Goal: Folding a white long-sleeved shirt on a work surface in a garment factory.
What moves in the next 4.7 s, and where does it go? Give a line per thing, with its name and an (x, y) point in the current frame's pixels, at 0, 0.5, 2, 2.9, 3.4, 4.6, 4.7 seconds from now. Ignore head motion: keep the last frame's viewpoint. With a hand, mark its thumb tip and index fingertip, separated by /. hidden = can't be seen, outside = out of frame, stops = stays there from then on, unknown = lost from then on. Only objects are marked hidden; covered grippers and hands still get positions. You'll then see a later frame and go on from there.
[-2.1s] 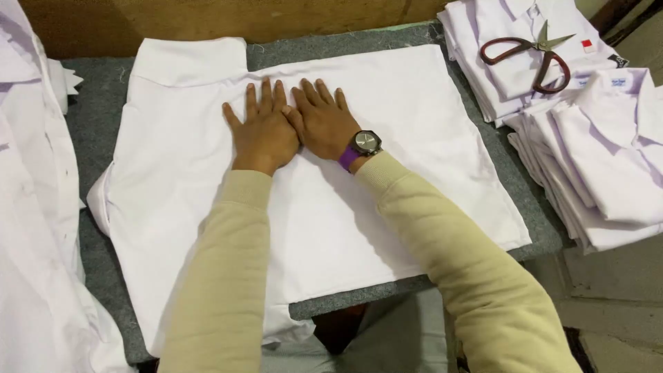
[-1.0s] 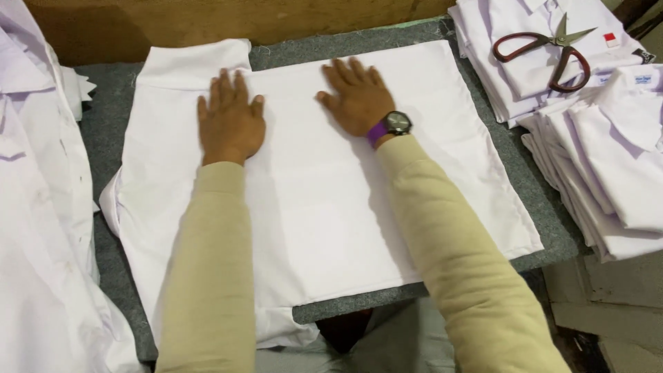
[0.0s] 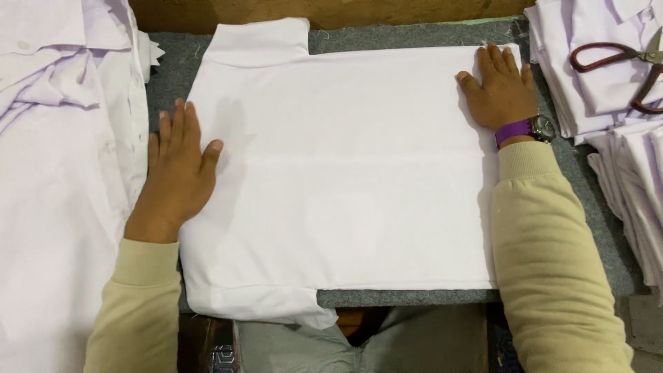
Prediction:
left hand: (213, 142)/(188, 105) (203, 163)/(179, 135) (294, 71)/(268, 49) (256, 63)/(233, 44) (297, 69)/(278, 36) (293, 56)/(268, 16) (344, 96)/(324, 55)
right hand: (464, 74)/(481, 47) (463, 76)/(480, 49) (372, 83)/(381, 56) (462, 69)/(486, 40) (460, 70)/(484, 36) (444, 71)/(453, 36) (404, 115)/(416, 75)

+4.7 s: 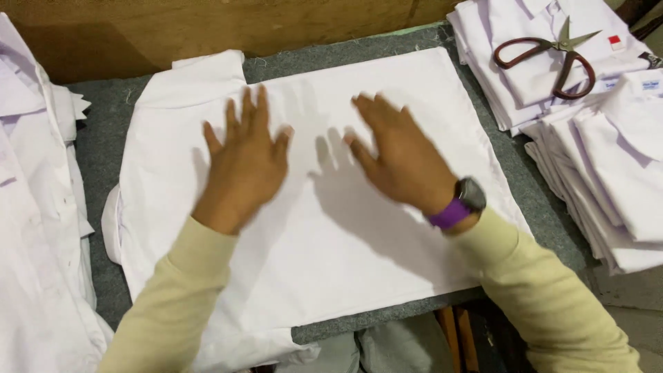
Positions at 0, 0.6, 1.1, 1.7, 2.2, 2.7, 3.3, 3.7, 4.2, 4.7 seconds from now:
left hand: (286, 128)/(260, 90) (246, 242)/(244, 202) (312, 302)/(306, 251) (186, 328)/(143, 286) (209, 316)/(168, 272) (262, 120)/(236, 93) (168, 106)/(129, 100) (172, 97)/(121, 68) (263, 111)/(246, 85) (173, 112)/(147, 98)
right hand: (348, 140)/(353, 99) (424, 190)/(439, 154) (368, 283)/(363, 227) (454, 258)/(473, 202) (469, 249)/(479, 198) (338, 116)/(358, 80) (381, 78)/(400, 52) (397, 70)/(413, 36) (301, 106)/(309, 77) (396, 81)/(413, 54)

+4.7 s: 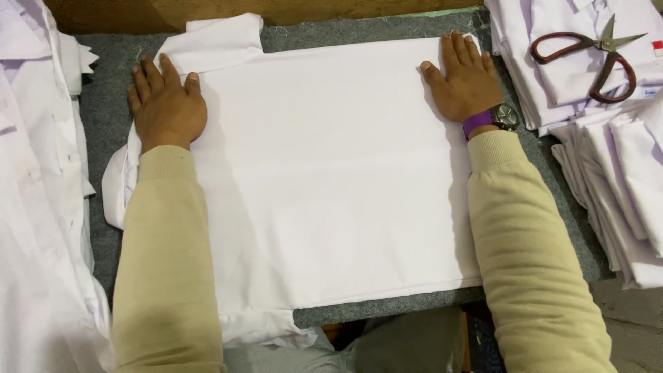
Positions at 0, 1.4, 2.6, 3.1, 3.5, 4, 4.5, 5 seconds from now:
left hand: (187, 74)/(159, 57) (199, 79)/(172, 58) (314, 93)/(302, 65) (197, 72)/(166, 56) (194, 73)/(164, 59) (196, 72)/(165, 57) (198, 71)/(164, 56) (290, 102)/(285, 61)
right hand: (426, 63)/(446, 35) (430, 68)/(445, 40) (320, 89)/(326, 57) (423, 49)/(447, 26) (456, 42)/(458, 31) outside/(489, 32) (492, 12)/(487, 8) (302, 88)/(301, 56)

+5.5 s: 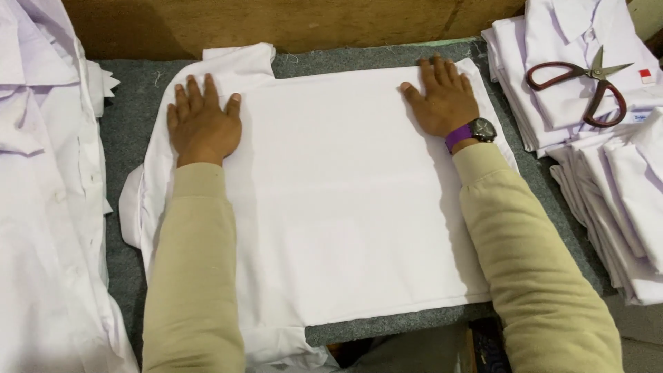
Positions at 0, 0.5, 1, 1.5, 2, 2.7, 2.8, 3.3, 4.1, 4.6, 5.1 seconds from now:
left hand: (233, 94)/(204, 75) (194, 91)/(153, 77) (314, 120)/(312, 63) (308, 295)/(319, 237) (239, 299)/(228, 250) (361, 199)/(340, 151) (357, 174)/(331, 144) (278, 174)/(252, 146) (263, 99)/(226, 76) (229, 86)/(191, 74) (189, 90)/(154, 76)
right hand: (404, 83)/(422, 57) (431, 74)/(459, 53) (336, 134)/(324, 126) (341, 280)/(346, 277) (464, 260)/(475, 207) (345, 210)/(342, 165) (350, 197)/(349, 161) (466, 163)/(479, 136) (397, 120)/(417, 84) (426, 87)/(449, 62) (434, 81)/(460, 60)

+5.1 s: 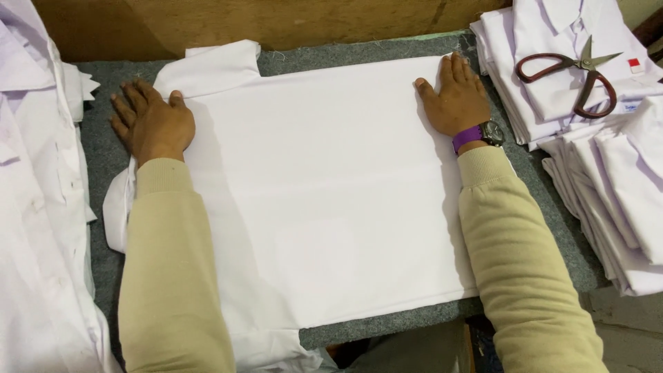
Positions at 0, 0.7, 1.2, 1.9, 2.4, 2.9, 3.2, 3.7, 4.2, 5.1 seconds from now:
white collared shirt: (316, 192) (312, 196) (318, 198) (318, 194) (318, 195) (325, 217) (323, 216) (328, 218) (323, 219) (320, 222)
left hand: (171, 94)/(134, 81) (149, 70)/(128, 50) (169, 55)/(146, 44) (125, 93)/(131, 100) (117, 101)/(129, 106) (130, 165)/(136, 175) (141, 182)/(145, 187) (171, 127)/(162, 147) (195, 169)/(186, 118) (92, 158)/(135, 151)
right hand: (421, 78)/(447, 56) (354, 67)/(354, 84) (288, 54)/(284, 52) (438, 67)/(430, 55) (465, 69)/(459, 63) (480, 120)/(474, 115) (483, 128)/(476, 122) (469, 117)/(457, 105) (334, 124)/(320, 105) (293, 189)/(298, 169)

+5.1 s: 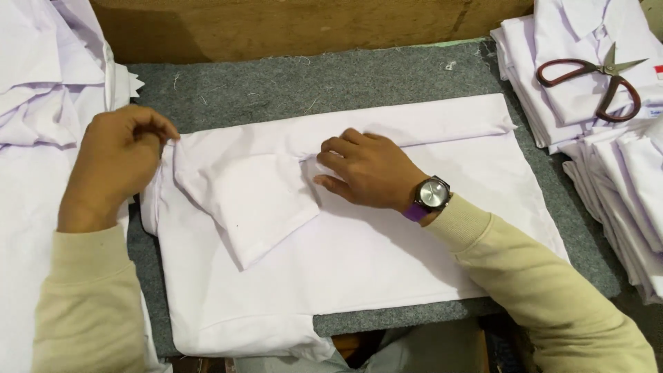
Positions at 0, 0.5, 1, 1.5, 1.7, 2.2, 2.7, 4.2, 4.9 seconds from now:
left hand: (142, 144)/(178, 140) (189, 123)/(184, 136) (192, 127)/(181, 111) (284, 149)/(251, 120) (286, 149)/(246, 126) (258, 139)/(215, 128) (209, 131)/(194, 85) (175, 126)/(168, 97) (156, 144)/(164, 125)
right hand: (317, 180)/(323, 161) (332, 167)/(331, 129) (424, 140)/(444, 117) (281, 130)/(299, 98) (299, 130)/(314, 105) (440, 94)/(469, 79) (454, 85)/(458, 63) (252, 225)/(244, 211) (265, 131)/(245, 108)

